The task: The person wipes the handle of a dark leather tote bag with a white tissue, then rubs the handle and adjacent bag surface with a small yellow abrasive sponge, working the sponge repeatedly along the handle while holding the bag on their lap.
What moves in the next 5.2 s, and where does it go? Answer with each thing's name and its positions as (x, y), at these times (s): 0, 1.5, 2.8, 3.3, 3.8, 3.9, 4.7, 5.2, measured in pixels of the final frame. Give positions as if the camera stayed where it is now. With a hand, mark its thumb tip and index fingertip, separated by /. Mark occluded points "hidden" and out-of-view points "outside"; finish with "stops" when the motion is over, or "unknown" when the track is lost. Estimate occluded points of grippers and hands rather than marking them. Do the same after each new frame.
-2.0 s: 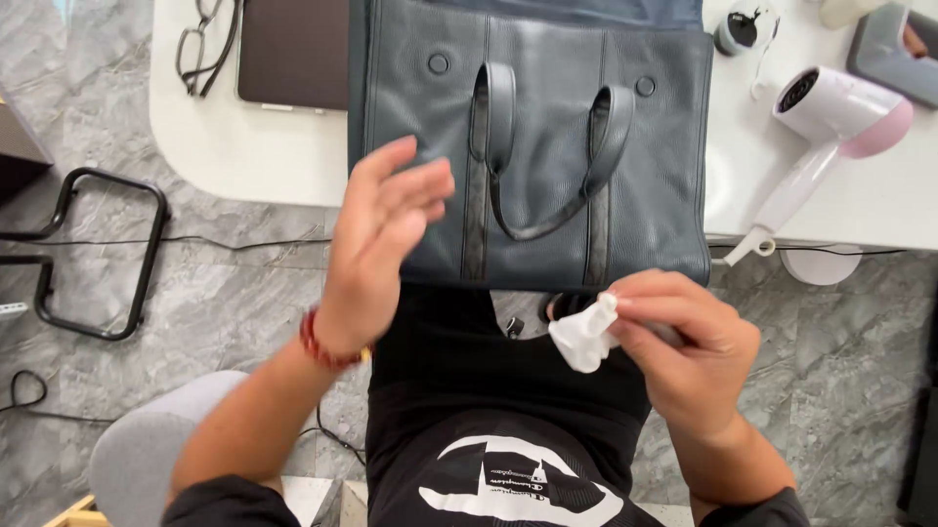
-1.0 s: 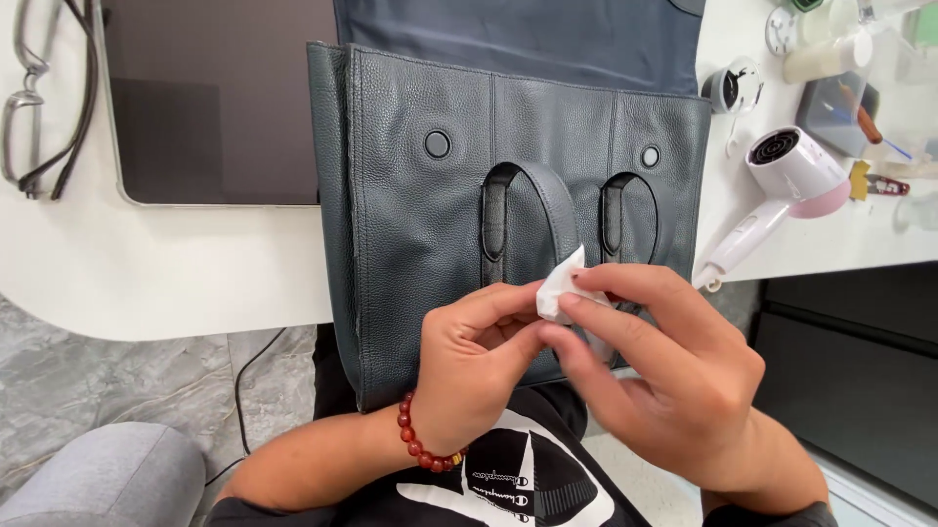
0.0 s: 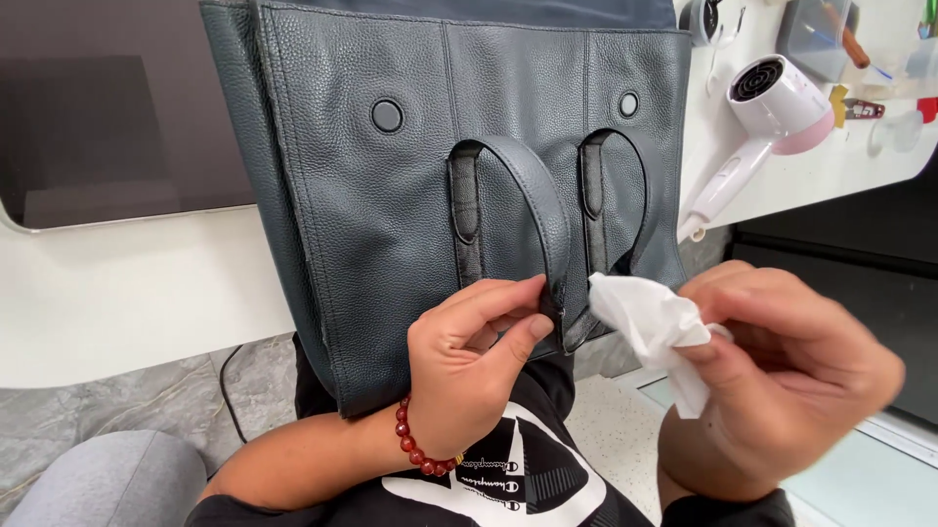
dark leather tote bag: (476, 183) (540, 194) (516, 188) (518, 178) (522, 171) (520, 171) (516, 165) (512, 164)
white tissue: (652, 325) (562, 395) (465, 314) (470, 302) (464, 300) (463, 300) (478, 309) (470, 292)
left hand: (541, 324)/(545, 286) (532, 397)/(527, 391) (438, 323)/(431, 310) (486, 310)/(451, 293) (468, 296)/(430, 296) (469, 292)/(426, 298) (497, 308)/(456, 290) (486, 287)/(451, 275)
right hand: (682, 325)/(717, 303) (611, 359)/(602, 354) (507, 300)/(531, 288) (494, 296)/(515, 271) (508, 286)/(524, 264) (511, 283)/(529, 265) (514, 284)/(534, 269) (527, 286)/(544, 272)

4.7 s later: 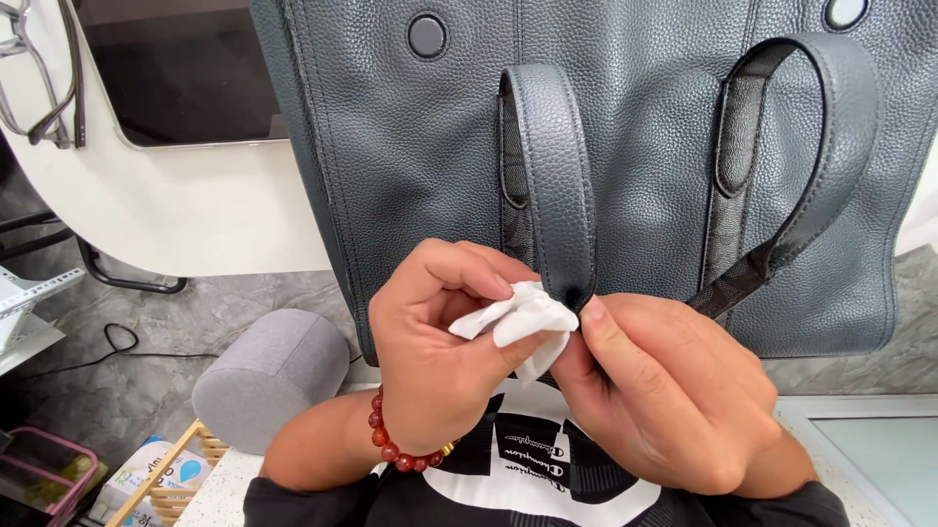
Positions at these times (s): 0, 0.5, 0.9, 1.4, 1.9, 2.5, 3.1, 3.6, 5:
dark leather tote bag: (601, 154) (594, 152) (586, 162) (589, 170) (581, 181) (575, 187) (580, 189) (616, 219) (708, 157)
white tissue: (523, 321) (517, 301) (521, 313) (515, 307) (512, 327) (501, 335) (520, 367) (287, 323) outside
left hand: (547, 324)/(502, 295) (537, 298)/(499, 277) (534, 310)/(497, 282) (545, 307)/(500, 284) (533, 327)/(498, 309) (529, 332)/(499, 321) (528, 354)/(527, 341) (315, 304)/(322, 283) outside
right hand: (574, 301)/(594, 294) (588, 307)/(605, 302) (588, 304)/(605, 299) (583, 316)/(595, 310) (575, 325)/(589, 323) (563, 333)/(570, 333) (574, 333)/(584, 336) (635, 344)/(663, 344) (705, 406)/(684, 379)

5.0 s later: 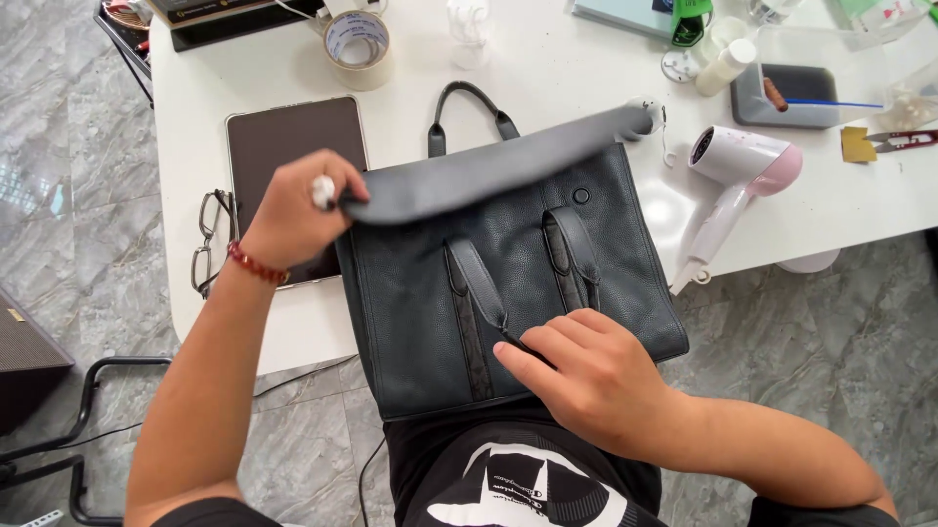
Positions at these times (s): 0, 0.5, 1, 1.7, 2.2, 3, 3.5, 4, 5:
dark leather tote bag: (506, 271) (512, 268) (494, 263) (531, 495) (491, 506) outside (479, 464) (470, 443) (448, 466)
white tissue: (322, 192) (446, 124) (380, 49) hidden hidden outside outside (374, 341) (374, 407)
left hand: (350, 204)/(335, 193) (459, 147)/(444, 116) (429, 118)/(403, 94) (207, 392)/(95, 426) unknown
right hand: (537, 374)/(504, 345) (529, 390)/(495, 353) (630, 327)/(617, 311) unknown

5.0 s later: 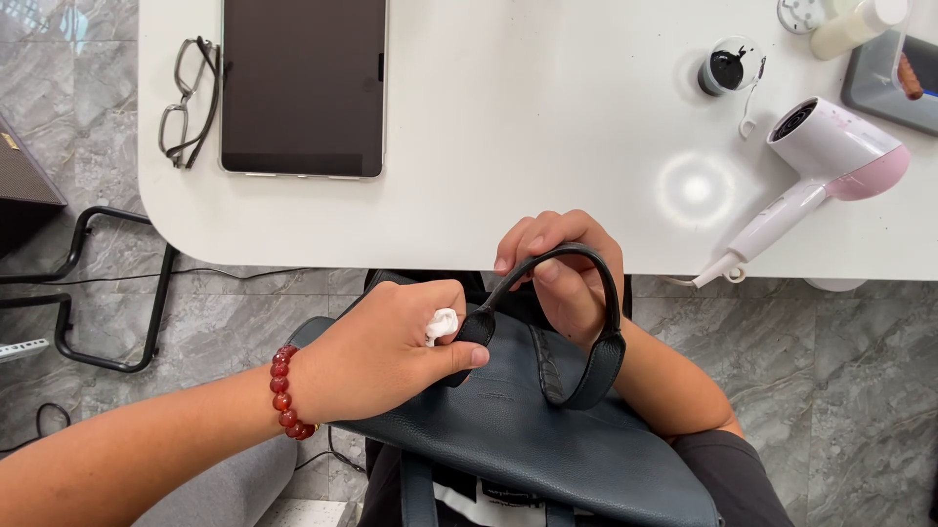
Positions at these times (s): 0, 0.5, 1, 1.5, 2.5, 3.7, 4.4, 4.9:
dark leather tote bag: (513, 410) (488, 434) (473, 435) (488, 433) (520, 405) (506, 419) (530, 407) (585, 424)
white tissue: (441, 325) (425, 367) (410, 398) (406, 402) (428, 354) (525, 164) (599, 195) (599, 195)
left hand: (484, 355)/(435, 350) (471, 398)/(421, 382) (456, 431)/(412, 411) (453, 432)/(408, 413) (451, 379)/(419, 361) (527, 179)/(523, 144) (557, 283)/(560, 263) (571, 358)/(552, 343)
right hand: (545, 262)/(536, 247) (521, 325)/(523, 309) (518, 368)/(519, 345) (534, 371)/(547, 343) (562, 389)/(534, 407) (613, 371)/(579, 386) (619, 390)/(583, 393) (669, 356)/(674, 339)

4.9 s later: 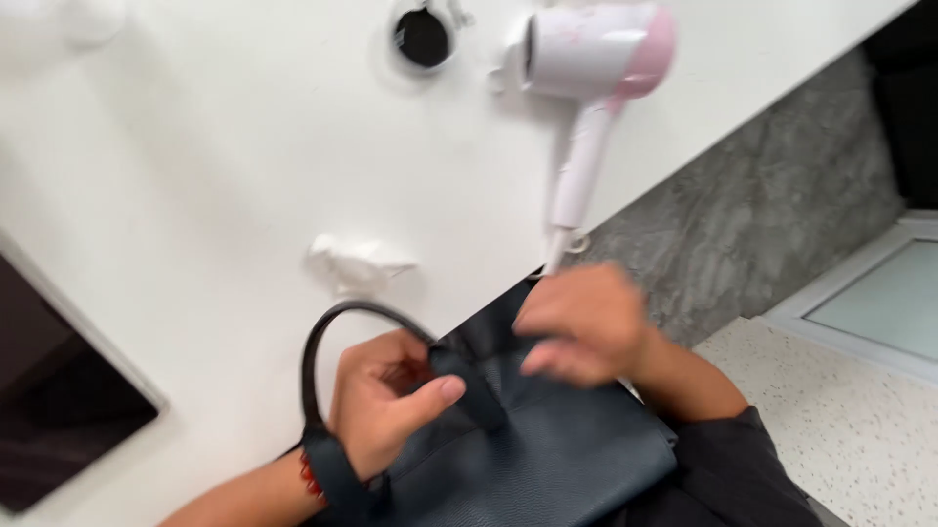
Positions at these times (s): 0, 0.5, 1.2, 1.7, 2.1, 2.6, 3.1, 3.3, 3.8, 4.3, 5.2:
dark leather tote bag: (513, 439) (517, 397) (500, 414) (502, 483) outside outside (411, 525) stops
small yellow and black abrasive pad: hidden hidden (637, 220) (615, 308) (530, 491) outside outside outside outside outside outside
left hand: (463, 390)/(442, 381) (459, 395)/(456, 382) (490, 432)/(489, 416) (514, 433)/(498, 429) (500, 456)/(486, 457) (498, 506)/(479, 499) (484, 506)/(468, 509) (491, 507)/(476, 507) (474, 494)/(454, 500) (469, 489)/(450, 497) (455, 498)/(441, 511)
right hand: (532, 342)/(532, 310) outside (629, 227)/(640, 235) (620, 310)/(628, 307) (550, 408)/(549, 405) (509, 480)/(477, 463) (467, 482)/(442, 486) (476, 487)/(454, 486) (476, 487)/(450, 481) (457, 476)/(431, 470) (475, 470)/(440, 455)

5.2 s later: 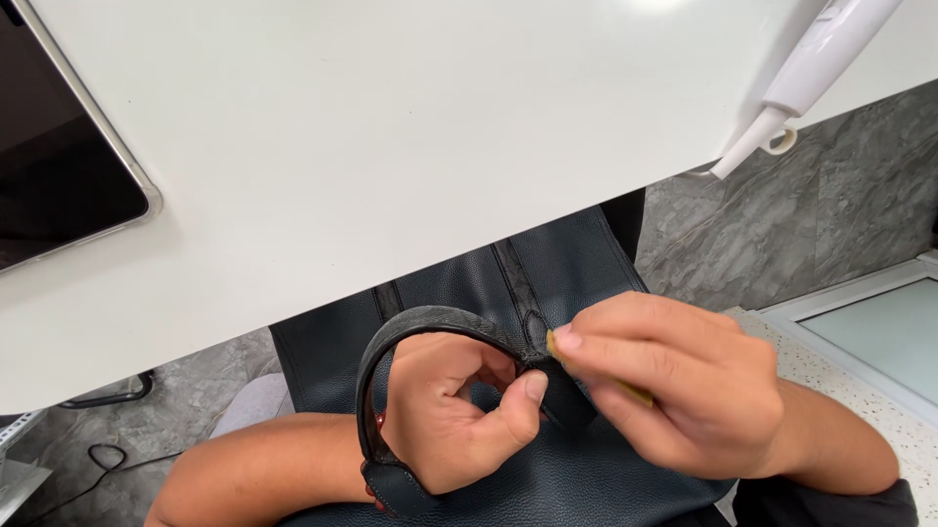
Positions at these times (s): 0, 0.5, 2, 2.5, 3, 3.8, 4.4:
dark leather tote bag: (476, 395) (479, 392) (472, 430) (462, 436) (471, 428) (484, 431) (493, 430)
small yellow and black abrasive pad: (594, 366) (561, 361) (583, 341) (570, 311) (556, 357) (556, 378) (594, 414)
left hand: (535, 380)/(512, 389) (533, 404)/(529, 404) (511, 343)/(530, 323) (514, 323)/(517, 317) (514, 351)/(534, 331) (520, 368)/(534, 353) (528, 390)/(545, 373)
right hand: (581, 357)/(567, 327) (581, 355)/(575, 351) (601, 345)/(605, 326) (588, 313)/(586, 292) (571, 359)/(567, 342) (571, 367)/(564, 359) (562, 410)/(565, 408)

